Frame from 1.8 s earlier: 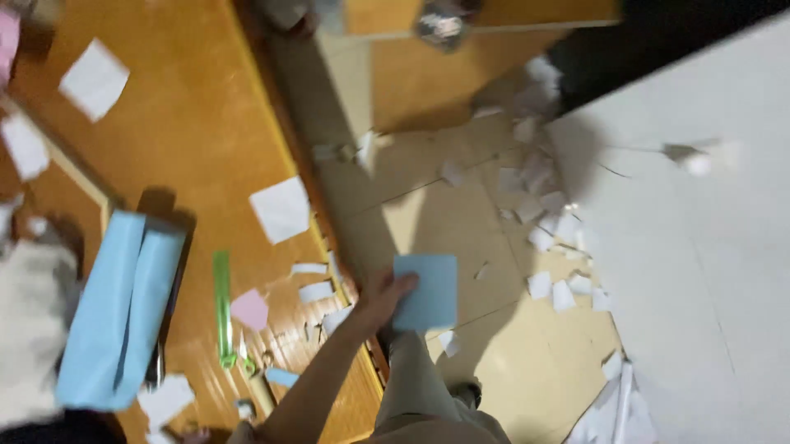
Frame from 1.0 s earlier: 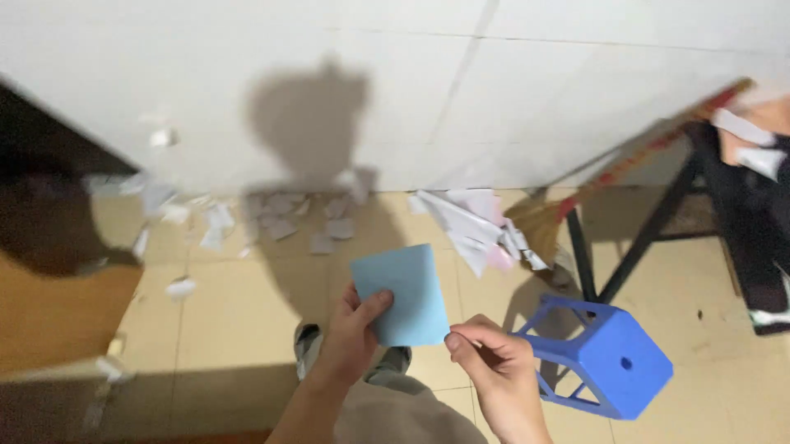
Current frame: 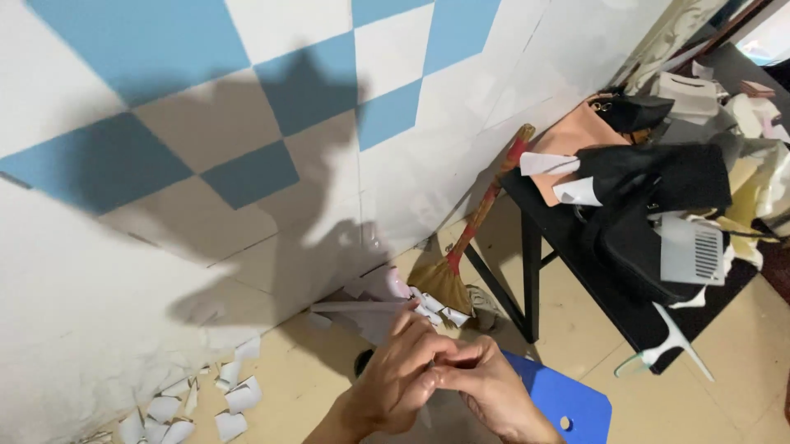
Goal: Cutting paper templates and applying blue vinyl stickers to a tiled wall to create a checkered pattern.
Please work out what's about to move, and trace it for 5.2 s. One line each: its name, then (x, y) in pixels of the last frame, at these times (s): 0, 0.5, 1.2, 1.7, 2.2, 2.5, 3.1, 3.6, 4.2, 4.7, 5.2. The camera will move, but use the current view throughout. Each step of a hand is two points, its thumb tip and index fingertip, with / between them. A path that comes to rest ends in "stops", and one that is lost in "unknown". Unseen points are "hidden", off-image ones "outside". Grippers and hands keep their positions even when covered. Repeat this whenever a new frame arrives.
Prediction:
blue square vinyl sticker: (430, 410) (476, 265) (527, 244) (538, 254) (543, 252) (546, 235) (564, 236) (555, 241) (606, 222) (530, 165) (514, 74)
white sticker backing paper: hidden hidden hidden hidden hidden hidden hidden (559, 235) (535, 247) hidden hidden
left hand: (430, 370)/(450, 363) (477, 266)/(484, 254) (537, 247)/(538, 229) (547, 262)/(543, 241) (556, 259)/(553, 241) (562, 237)/(561, 224) (562, 221)/(561, 226) (580, 219)/(570, 218) (559, 232)/(566, 237) (507, 153)/(503, 150) (486, 72)/(480, 69)
right hand: (423, 375)/(417, 373) (481, 267)/(511, 272) (528, 251)/(537, 258) (539, 257)/(544, 268) (542, 261)/(551, 267) (551, 248)/(568, 256) (553, 231)/(575, 244) (531, 236)/(528, 247) (545, 228)/(551, 231) (548, 160)/(545, 155) (533, 57)/(528, 60)

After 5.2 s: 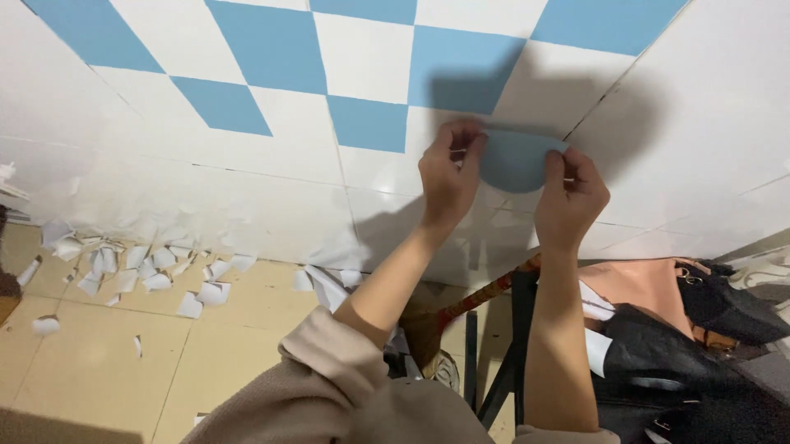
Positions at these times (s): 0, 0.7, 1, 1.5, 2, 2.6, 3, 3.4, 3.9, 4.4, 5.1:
left hand: (479, 136)/(473, 130) (482, 128)/(469, 135) (486, 125)/(471, 133) (489, 123)/(470, 137) (490, 124)/(470, 137) (491, 123)/(472, 138) (491, 124)/(471, 138) (498, 124)/(474, 135) (496, 126)/(479, 144) (503, 128)/(482, 150) (480, 155)/(446, 169)
right hand: (558, 155)/(554, 156) (571, 141)/(560, 145) (573, 140)/(562, 143) (572, 140)/(564, 142) (571, 138)/(562, 144) (572, 135)/(561, 145) (571, 134)/(559, 146) (571, 140)/(555, 147) (559, 132)/(560, 147) (534, 132)/(560, 150) (517, 144)/(553, 150)

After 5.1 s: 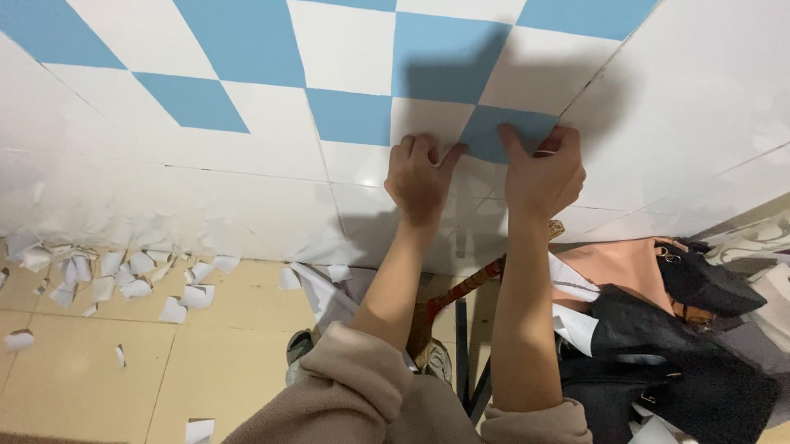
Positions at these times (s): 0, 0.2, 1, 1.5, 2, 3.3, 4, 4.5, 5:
left hand: (467, 146)/(434, 161) (466, 148)/(433, 161) (506, 151)/(493, 159) (521, 152)/(555, 135) (481, 168)/(517, 147) (459, 152)/(456, 149) (471, 159)/(476, 174) (457, 153)/(457, 150) (472, 116)/(474, 125)
right hand: (504, 133)/(540, 138) (502, 142)/(541, 136) (512, 159)/(547, 159) (525, 175)/(532, 182) (505, 231)/(515, 229) (531, 161)/(525, 166) (541, 134)/(528, 157) (548, 148)/(536, 172) (548, 156)/(535, 175)

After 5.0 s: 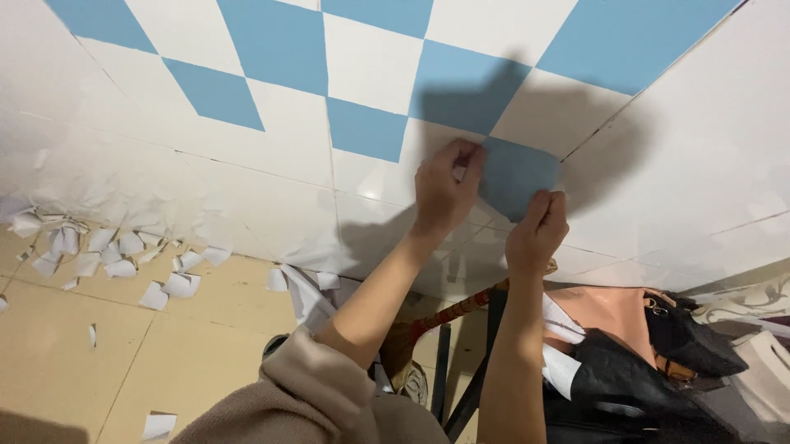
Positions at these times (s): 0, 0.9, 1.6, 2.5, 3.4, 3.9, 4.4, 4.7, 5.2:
left hand: (480, 148)/(481, 157) (483, 157)/(479, 163) (488, 144)/(481, 161) (488, 143)/(477, 162) (488, 141)/(475, 167) (482, 165)/(469, 175) (475, 174)/(467, 176) stops
right hand: (549, 195)/(534, 212) (553, 180)/(537, 199) (552, 174)/(536, 196) (554, 182)/(542, 197) (538, 164)/(542, 189) (523, 180)/(533, 193) (515, 198)/(535, 203) (530, 197)/(533, 195) (529, 191)/(531, 193)

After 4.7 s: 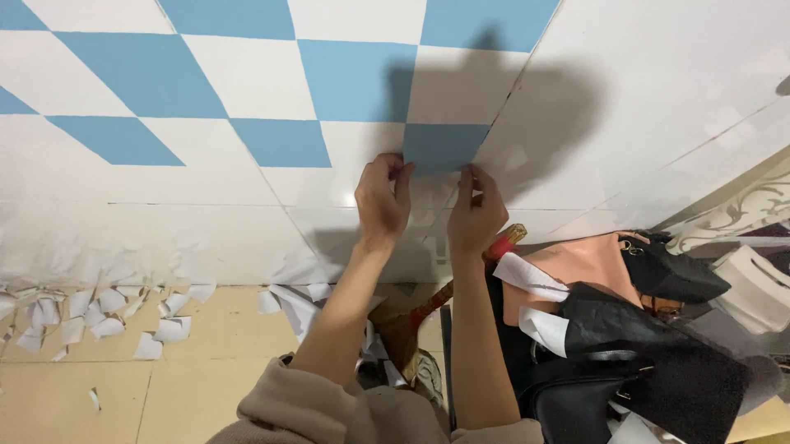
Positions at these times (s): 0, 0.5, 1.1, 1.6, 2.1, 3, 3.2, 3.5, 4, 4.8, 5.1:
left hand: (408, 164)/(402, 167) (407, 163)/(401, 168) (407, 173)/(407, 178) (421, 188)/(417, 195) (421, 187)/(417, 195) (408, 172)/(404, 176) (408, 164)/(403, 166) (409, 158)/(402, 162) (405, 156)/(397, 162) (403, 166)/(397, 166) (407, 169)/(400, 167)
right hand: (468, 171)/(471, 169) (467, 165)/(470, 167) (460, 167)/(472, 153) (460, 175)/(477, 148) (464, 186)/(482, 136) (451, 194)/(467, 157) (432, 168)/(468, 133) (421, 161)/(461, 130) (411, 159)/(428, 128) (429, 181)/(462, 153) (446, 173)/(456, 154)

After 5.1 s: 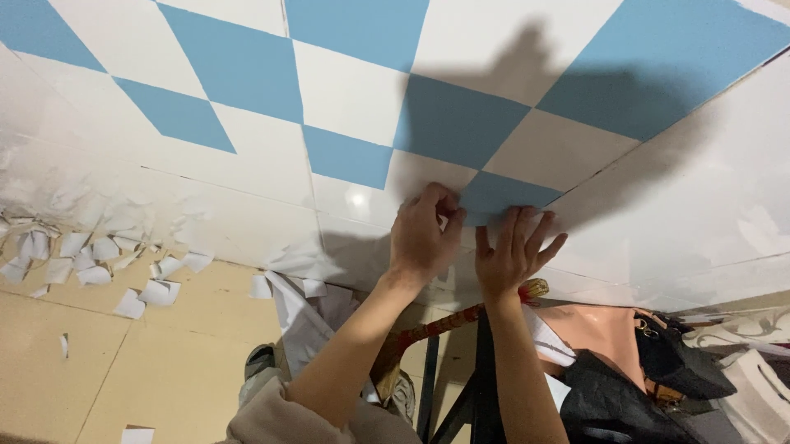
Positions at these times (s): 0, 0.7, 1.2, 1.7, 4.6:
left hand: (461, 213)/(454, 210) (461, 205)/(452, 209) (458, 200)/(438, 210) (451, 207)/(439, 214) outside
right hand: (493, 222)/(511, 208) (514, 228)/(505, 209) (479, 226)/(501, 201) (452, 226)/(463, 201) outside

